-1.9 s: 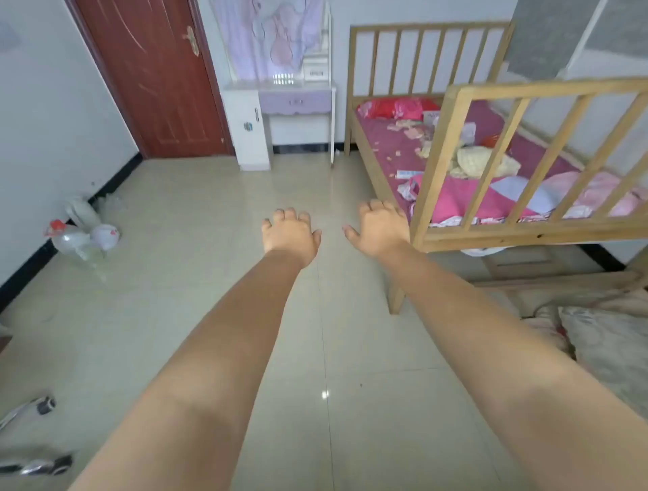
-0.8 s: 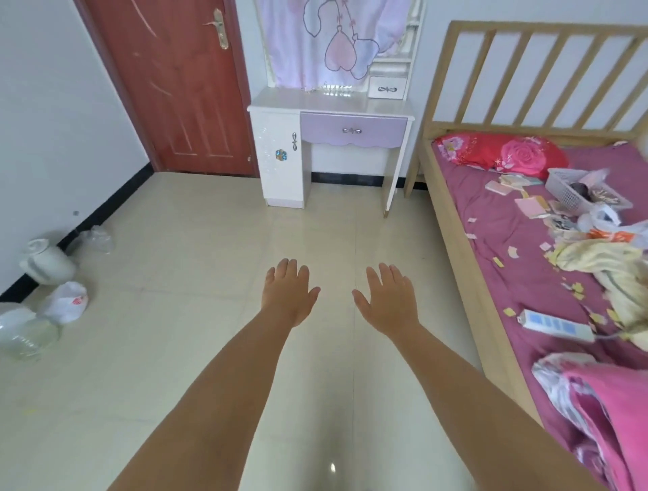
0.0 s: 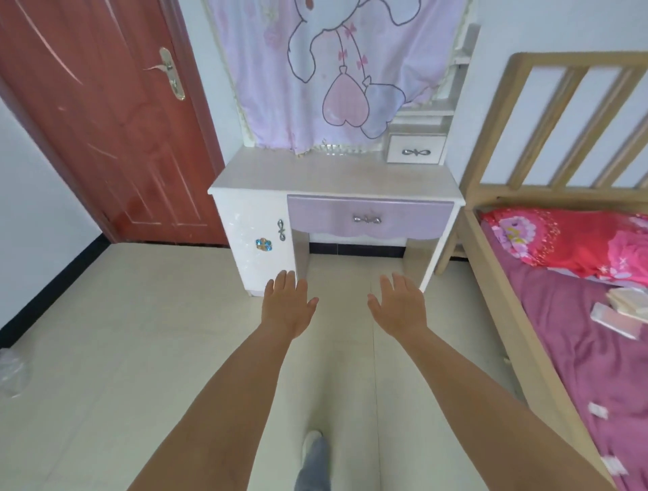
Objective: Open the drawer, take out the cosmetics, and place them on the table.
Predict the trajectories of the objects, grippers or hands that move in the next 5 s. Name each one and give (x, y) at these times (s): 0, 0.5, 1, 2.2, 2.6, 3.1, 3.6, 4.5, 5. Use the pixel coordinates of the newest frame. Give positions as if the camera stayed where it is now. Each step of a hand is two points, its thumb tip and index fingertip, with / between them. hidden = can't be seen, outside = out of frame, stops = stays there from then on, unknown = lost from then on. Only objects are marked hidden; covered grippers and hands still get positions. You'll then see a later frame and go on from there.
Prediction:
wide wooden drawer with lilac front: (368, 219) (368, 219) (368, 219) (367, 238) (370, 250) (363, 245) (375, 273) stops
square foundation bottle with dark cap: hidden hidden hidden (308, 196) (308, 196) (308, 196) (302, 220) (256, 176) (231, 168)
tan four-pan makeup palette: hidden hidden hidden (327, 161) (327, 161) (327, 161) (318, 184) (280, 148) (244, 158)
left hand: (314, 293)/(301, 273) (330, 193)/(323, 182) (332, 207)/(325, 198) (312, 230)/(319, 220) (310, 245)/(319, 236) (307, 245)/(312, 235) (300, 237)/(295, 233) (260, 192)/(255, 189) (233, 177)/(226, 175)
right hand: (372, 292)/(382, 271) (365, 218)/(373, 205) (355, 229)/(360, 223) (365, 236)/(364, 225) (371, 245)/(367, 240) (356, 250)/(357, 238) (326, 227)/(335, 232) (294, 180)/(291, 178) (259, 176)/(257, 178)

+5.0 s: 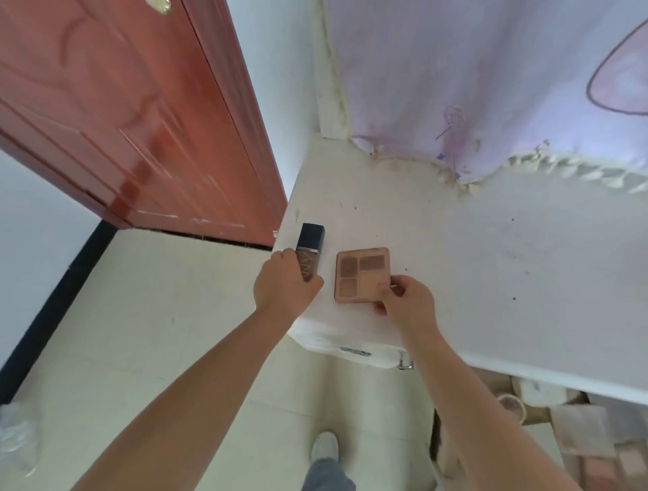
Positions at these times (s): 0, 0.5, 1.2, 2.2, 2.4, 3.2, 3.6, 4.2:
square foundation bottle with dark cap: (309, 251) (293, 257) hidden (288, 262) stops
tan four-pan makeup palette: (362, 275) (347, 281) stops
square mirrored silver compact: (543, 443) (543, 443) (544, 449) (561, 461) (508, 409) (414, 303) stops
clear pastel eyeshadow palette: (581, 429) (581, 429) (586, 431) (619, 461) (590, 419) (471, 311) (468, 316) (468, 316)
cream oval bottle with pink cap: (544, 392) (544, 392) (544, 392) (544, 392) (544, 392) (544, 392) (544, 392) (526, 428)
left hand: (313, 272)/(292, 260) (304, 278)/(276, 259) (539, 442)/(506, 416) (548, 456)/(553, 457) (484, 396)/(482, 386) (395, 287)/(388, 273) (520, 428)/(512, 426) (517, 455)/(496, 421)
right hand: (384, 281)/(375, 284) (371, 289)/(382, 288) (593, 449)/(613, 432) (627, 470)/(615, 456) (605, 428)/(596, 399) (487, 310)/(496, 311) (585, 406)/(580, 399) (540, 455)/(553, 420)

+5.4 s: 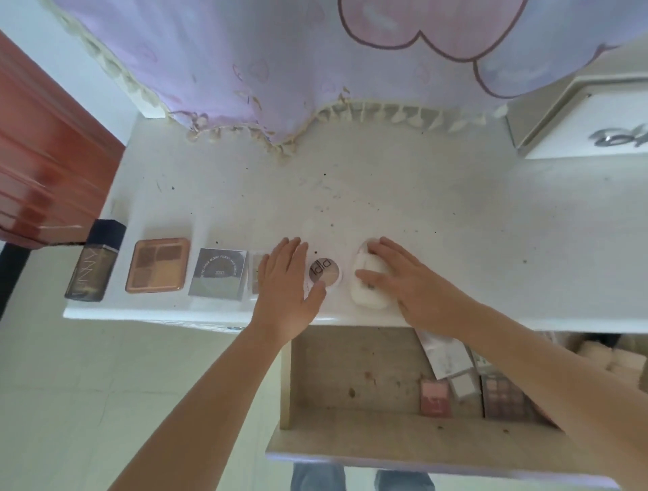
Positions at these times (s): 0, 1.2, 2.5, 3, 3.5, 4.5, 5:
small pink blush case: (434, 397) (434, 399) (437, 271) (435, 282) (423, 287) stops
rectangular silver palette: (446, 353) (439, 349) (504, 285) (500, 286) stops
tiny square white eyeshadow: (464, 385) (464, 385) (464, 385) (464, 385) (464, 385) (449, 370) (438, 376)
clear false eyelash tray: (512, 343) (512, 343) (512, 343) (512, 343) (512, 343) (485, 344) (500, 356)
left hand: (327, 275)/(302, 240) (421, 391)/(418, 370) (425, 279)/(412, 256) (426, 294)/(430, 255) (459, 372)/(453, 357) (460, 379)/(447, 358) (454, 387)/(451, 380)
right hand: (398, 283)/(356, 268) (464, 363)/(453, 340) (521, 313)/(507, 271) (516, 309)/(496, 271) (567, 343)/(571, 322) (493, 355)/(538, 346) (521, 361)/(530, 357)

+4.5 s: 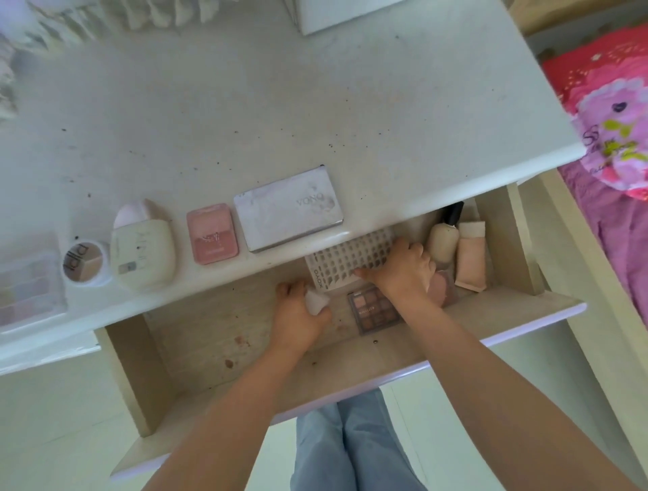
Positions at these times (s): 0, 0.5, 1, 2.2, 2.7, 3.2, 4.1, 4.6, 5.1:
tiny square white eyeshadow: (316, 301) (302, 312) (341, 277) (371, 181) (365, 183) stops
clear false eyelash tray: (350, 260) (352, 269) (481, 256) (423, 164) (443, 156) stops
dark nine-pan eyeshadow palette: (374, 308) (374, 308) (374, 308) (374, 308) (376, 307) (378, 307) (448, 66) (458, 52) (476, 34)
rounded pink cushion compact: (436, 289) (436, 289) (436, 289) (436, 289) (419, 294) (417, 294) (517, 137) (519, 135) (533, 120)
left hand: (324, 306)/(311, 290) (318, 317)/(312, 312) (359, 297)/(344, 248) (379, 190)/(364, 179) (365, 321)/(359, 296) (368, 304)/(360, 298) (434, 34)/(448, 17) (455, 6)/(431, 13) (471, 68)/(456, 57)
right hand: (355, 270)/(398, 244) (365, 269)/(376, 261) (534, 216)/(566, 206) (449, 91)/(453, 72) (442, 308)/(424, 278) (422, 291)/(419, 274) (521, 98)/(493, 95) (533, 95)/(525, 80) (579, 101)/(559, 92)

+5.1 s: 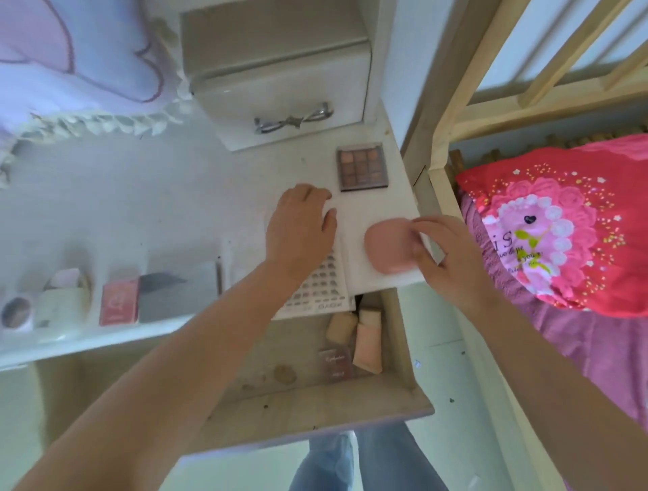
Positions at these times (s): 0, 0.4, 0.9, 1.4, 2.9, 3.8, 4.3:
small mauve eyeshadow quad: (335, 363) (335, 363) (335, 366) (269, 366) (262, 181) stops
peach cosmetic tube: (369, 341) (364, 342) (362, 334) (368, 345) (302, 168) stops
beige foundation bottle with narrow black cap: (342, 326) (342, 326) (342, 326) (342, 326) (342, 326) (291, 371) (204, 220)
left hand: (328, 206)/(324, 193) (306, 387)/(303, 363) (324, 367)/(321, 357) (252, 351)/(247, 349) (223, 340)/(231, 337) (231, 429)/(231, 414) (155, 302)/(163, 289)
right hand: (415, 242)/(409, 228) (360, 353)/(365, 336) (353, 350)/(371, 339) (362, 354)/(362, 341) (342, 346)/(340, 345) (282, 390)/(297, 378) (190, 245)/(215, 229)

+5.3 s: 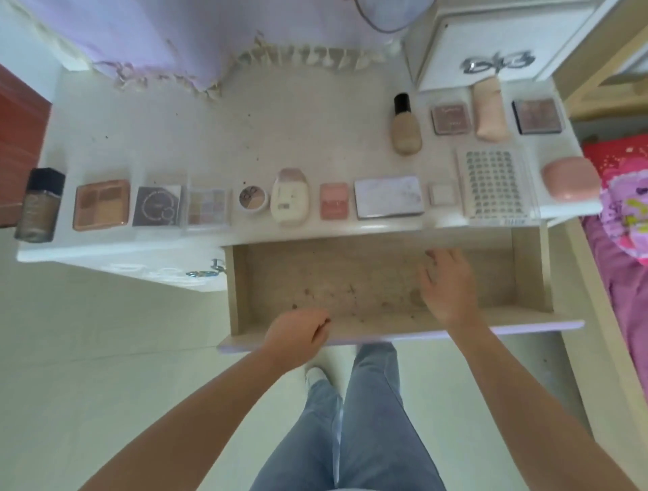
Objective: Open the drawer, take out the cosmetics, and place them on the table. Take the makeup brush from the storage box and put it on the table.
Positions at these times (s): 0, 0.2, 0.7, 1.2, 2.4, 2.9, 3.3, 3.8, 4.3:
wide wooden drawer with lilac front: (393, 294) (393, 294) (392, 297) (396, 282) (290, 321) hidden hidden hidden hidden
left hand: (328, 315)/(327, 318) (317, 364)/(313, 357) (299, 360)/(290, 331) (302, 335)/(272, 300) outside unknown
right hand: (424, 266)/(427, 257) (434, 342)/(426, 348) (411, 357)/(415, 329) (413, 314)/(426, 285) outside unknown

